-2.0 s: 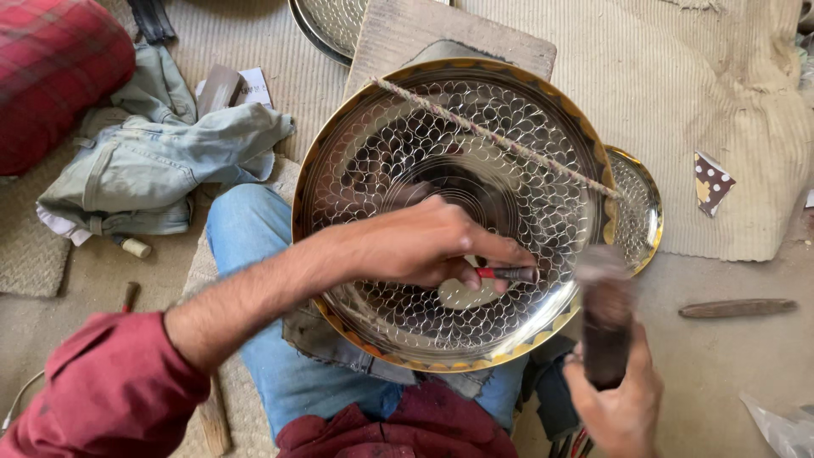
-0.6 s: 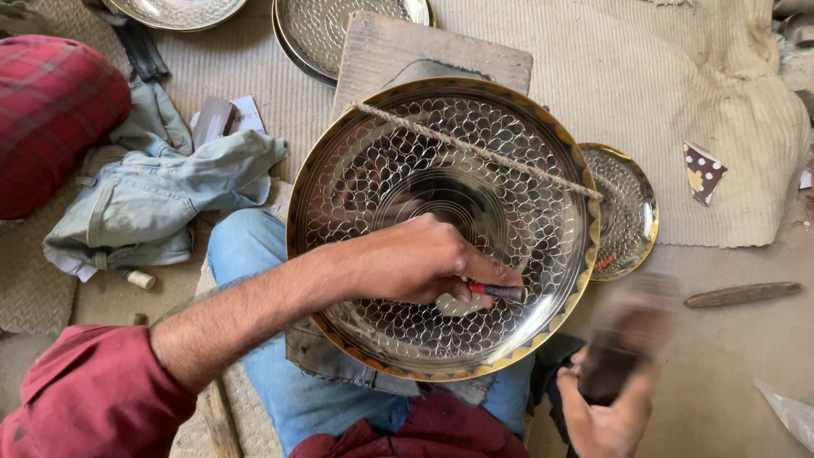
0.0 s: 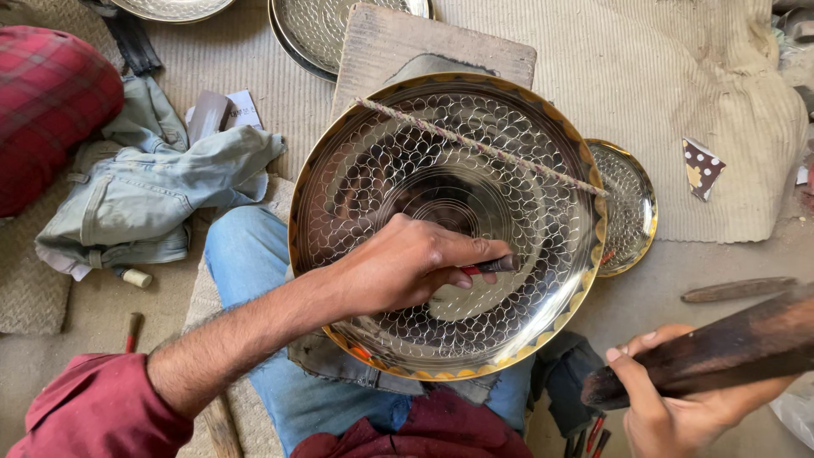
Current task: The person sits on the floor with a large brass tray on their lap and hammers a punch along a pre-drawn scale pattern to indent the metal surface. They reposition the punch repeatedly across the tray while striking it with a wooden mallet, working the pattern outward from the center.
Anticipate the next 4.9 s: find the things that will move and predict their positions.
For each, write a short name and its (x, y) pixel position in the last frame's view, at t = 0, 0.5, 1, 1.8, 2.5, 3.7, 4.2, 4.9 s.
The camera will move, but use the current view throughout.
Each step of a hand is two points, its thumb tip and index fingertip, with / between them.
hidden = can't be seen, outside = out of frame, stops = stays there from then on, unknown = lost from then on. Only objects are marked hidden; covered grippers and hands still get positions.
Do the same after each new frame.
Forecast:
dark wooden mallet: (712, 354) (571, 257) (603, 151) (704, 173) (592, 256) (581, 341) (672, 412) (682, 257)
metal punch with red band: (490, 266) (458, 246) (416, 244) (443, 234) (477, 258) (508, 254) (515, 295) (504, 253)
left hand: (467, 284)/(510, 246) (441, 262)/(469, 220) (426, 258)/(414, 230) (447, 255)/(444, 215) (459, 276)/(489, 236) (494, 277)/(532, 236) (487, 306)/(551, 297) (479, 274)/(523, 231)
right hand: (624, 356)/(774, 341) (599, 323)/(613, 246) (621, 264)/(653, 155) (626, 281)/(711, 169) (604, 321)/(627, 241) (518, 365)/(553, 354) (582, 379)/(603, 367) (610, 323)/(658, 270)

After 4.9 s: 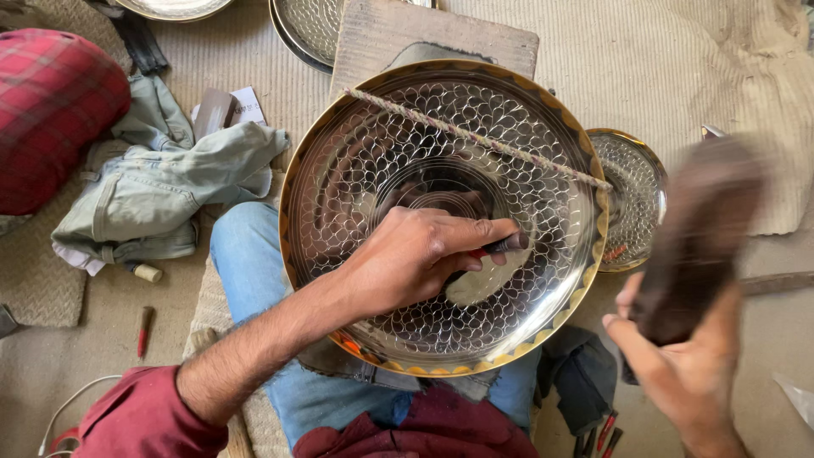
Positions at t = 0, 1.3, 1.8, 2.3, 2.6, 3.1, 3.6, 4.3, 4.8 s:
dark wooden mallet: (693, 248) (553, 195) (573, 127) (566, 174) (749, 141) (664, 262) (580, 339) (569, 227) (577, 178)
metal punch with red band: (500, 246) (440, 227) (404, 226) (454, 226) (459, 227) (502, 251) (510, 293) (412, 222) (439, 221)
left hand: (475, 268)/(519, 222) (441, 245)/(442, 205) (431, 240)/(402, 212) (451, 245)/(447, 204) (458, 244)/(461, 206) (475, 262)/(519, 233) (484, 311)/(545, 293) (429, 242)/(409, 206) (441, 239)/(440, 201)
right hand: (615, 318)/(667, 263) (633, 275)/(590, 180) (629, 208)/(628, 90) (645, 262)/(616, 156) (683, 257)/(700, 234) (619, 339)/(652, 267) (566, 377)/(619, 344) (624, 284)/(632, 225) (615, 262)/(597, 166)

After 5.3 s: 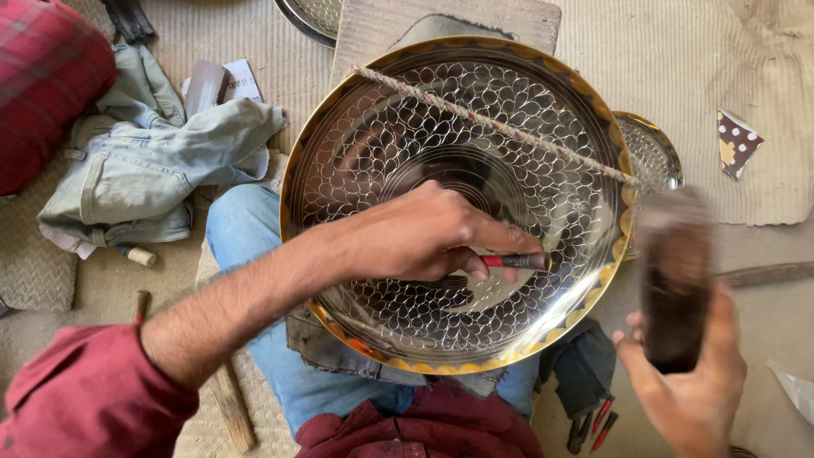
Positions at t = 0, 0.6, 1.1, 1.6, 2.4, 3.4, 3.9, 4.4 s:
dark wooden mallet: (674, 280) (650, 266) (580, 216) (527, 175) (620, 331) (611, 335) (594, 322) (630, 325)
metal punch with red band: (515, 261) (505, 243) (454, 218) (411, 223) (520, 272) (524, 281) (521, 283) (517, 285)
left hand: (482, 267)/(542, 245) (469, 265)/(524, 226) (440, 238)/(452, 191) (425, 238)/(409, 212) (503, 288)/(549, 262) (498, 296)/(550, 279) (490, 305)/(549, 274) (488, 300)/(543, 279)
right hand: (626, 335)/(709, 277) (616, 333)/(671, 265) (633, 284)/(657, 181) (631, 251)/(578, 147) (537, 357)/(587, 336) (557, 365)/(623, 341) (570, 357)/(623, 326) (569, 360)/(641, 321)

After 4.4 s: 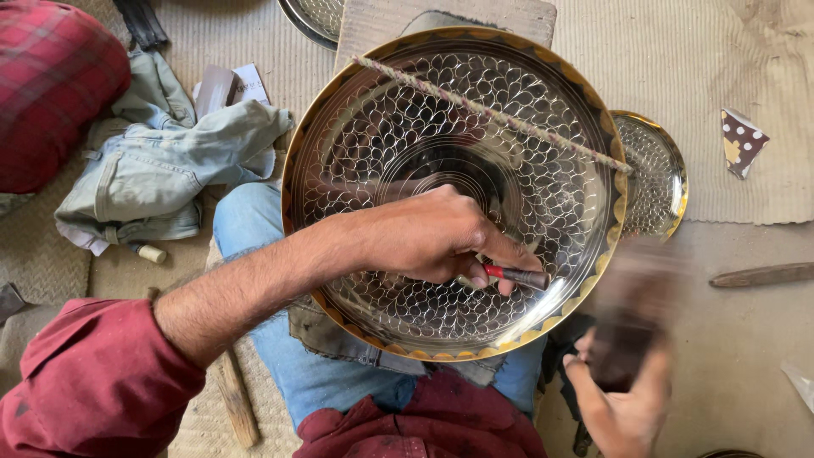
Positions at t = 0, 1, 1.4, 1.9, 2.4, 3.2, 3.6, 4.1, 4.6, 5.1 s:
dark wooden mallet: (632, 318) (657, 262) (661, 141) (604, 158) (663, 166) (670, 257) (707, 185) (622, 175) (642, 120) (648, 202)
metal punch with red band: (515, 275) (469, 183) (476, 197) (489, 198) (543, 190) (588, 238) (528, 187) (501, 195) (489, 198) (537, 211)
left hand: (486, 290)/(541, 268) (493, 203)/(468, 161) (500, 210)/(474, 181) (502, 210)/(481, 172) (533, 210)/(552, 157) (558, 238)/(622, 214) (519, 213)/(531, 160) (508, 212)/(501, 164) (501, 213)/(487, 180) (534, 228)/(553, 178)
right hand: (571, 355)/(643, 313) (584, 314)/(623, 286) (671, 223)/(743, 123) (720, 206)/(679, 115) (708, 248)/(720, 141) (652, 304)/(712, 255) (704, 258)/(748, 212) (709, 225)/(662, 134) (752, 198)/(694, 104) (715, 272)/(712, 184)

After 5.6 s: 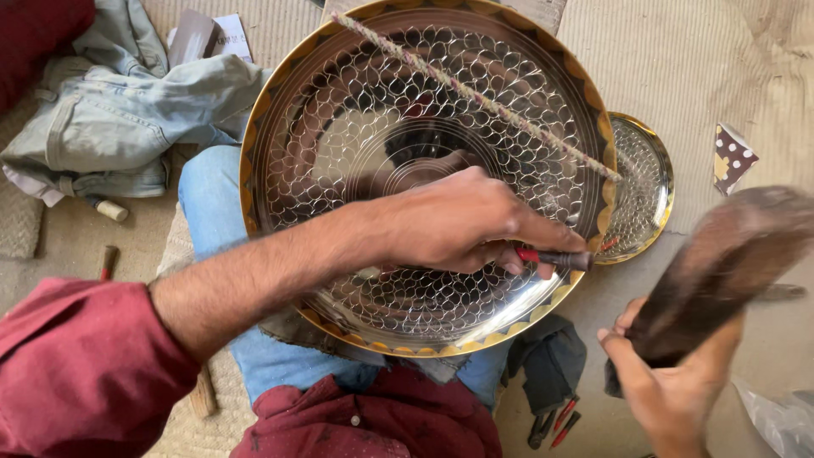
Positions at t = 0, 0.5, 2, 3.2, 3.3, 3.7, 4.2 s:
dark wooden mallet: (706, 280) (644, 259) (675, 239) (614, 219) (712, 175) (647, 136) (626, 264)
metal punch with red band: (553, 257) (521, 191) (532, 233) (512, 216) (509, 205) (474, 199) (526, 244)
left hand: (516, 267)/(595, 246) (511, 225)/(545, 171) (505, 254)/(548, 209) (490, 233)/(531, 184) (485, 226)/(523, 175) (472, 226)/(475, 169) (499, 259)/(551, 226)
right hand: (605, 330)/(682, 280) (620, 307)/(694, 256) (642, 311)/(709, 243) (634, 289)/(697, 203) (626, 275)/(688, 170) (655, 249)/(661, 131) (624, 324)/(681, 251)

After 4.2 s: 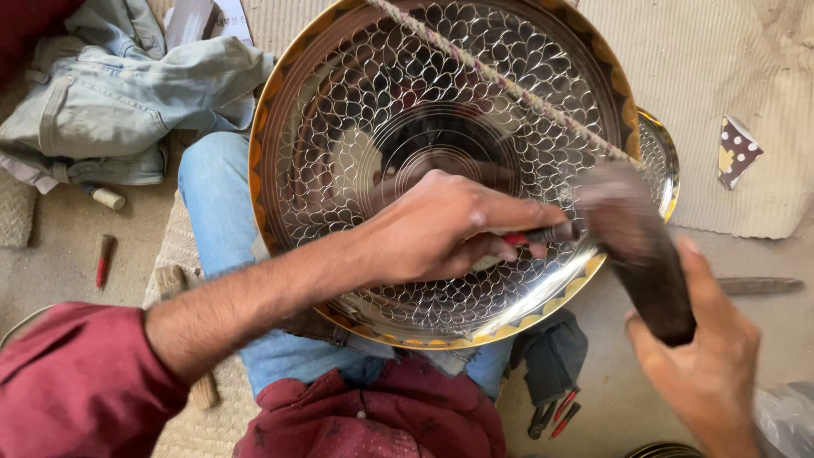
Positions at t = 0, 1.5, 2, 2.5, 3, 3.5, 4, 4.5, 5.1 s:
dark wooden mallet: (636, 254) (622, 172) (713, 231) (639, 333) (636, 328) (713, 319) (608, 203) (730, 255) (667, 379)
metal punch with red band: (539, 234) (493, 193) (519, 222) (533, 279) (553, 237) (532, 236) (500, 199) (509, 222) (519, 295)
left hand: (511, 249)/(566, 216) (467, 221)/(496, 166) (500, 246)/(543, 206) (492, 291)/(542, 284) (512, 253)/(579, 226) (499, 246)/(564, 218) (468, 221)/(513, 172) (490, 238)/(529, 196) (496, 296)/(560, 304)
right hand: (631, 314)/(694, 242) (641, 261)/(673, 141) (629, 299)/(707, 247) (554, 345)/(624, 323) (555, 345)/(642, 315) (616, 319)/(703, 292) (632, 275)/(684, 183) (622, 300)/(708, 249) (549, 353)/(602, 347)

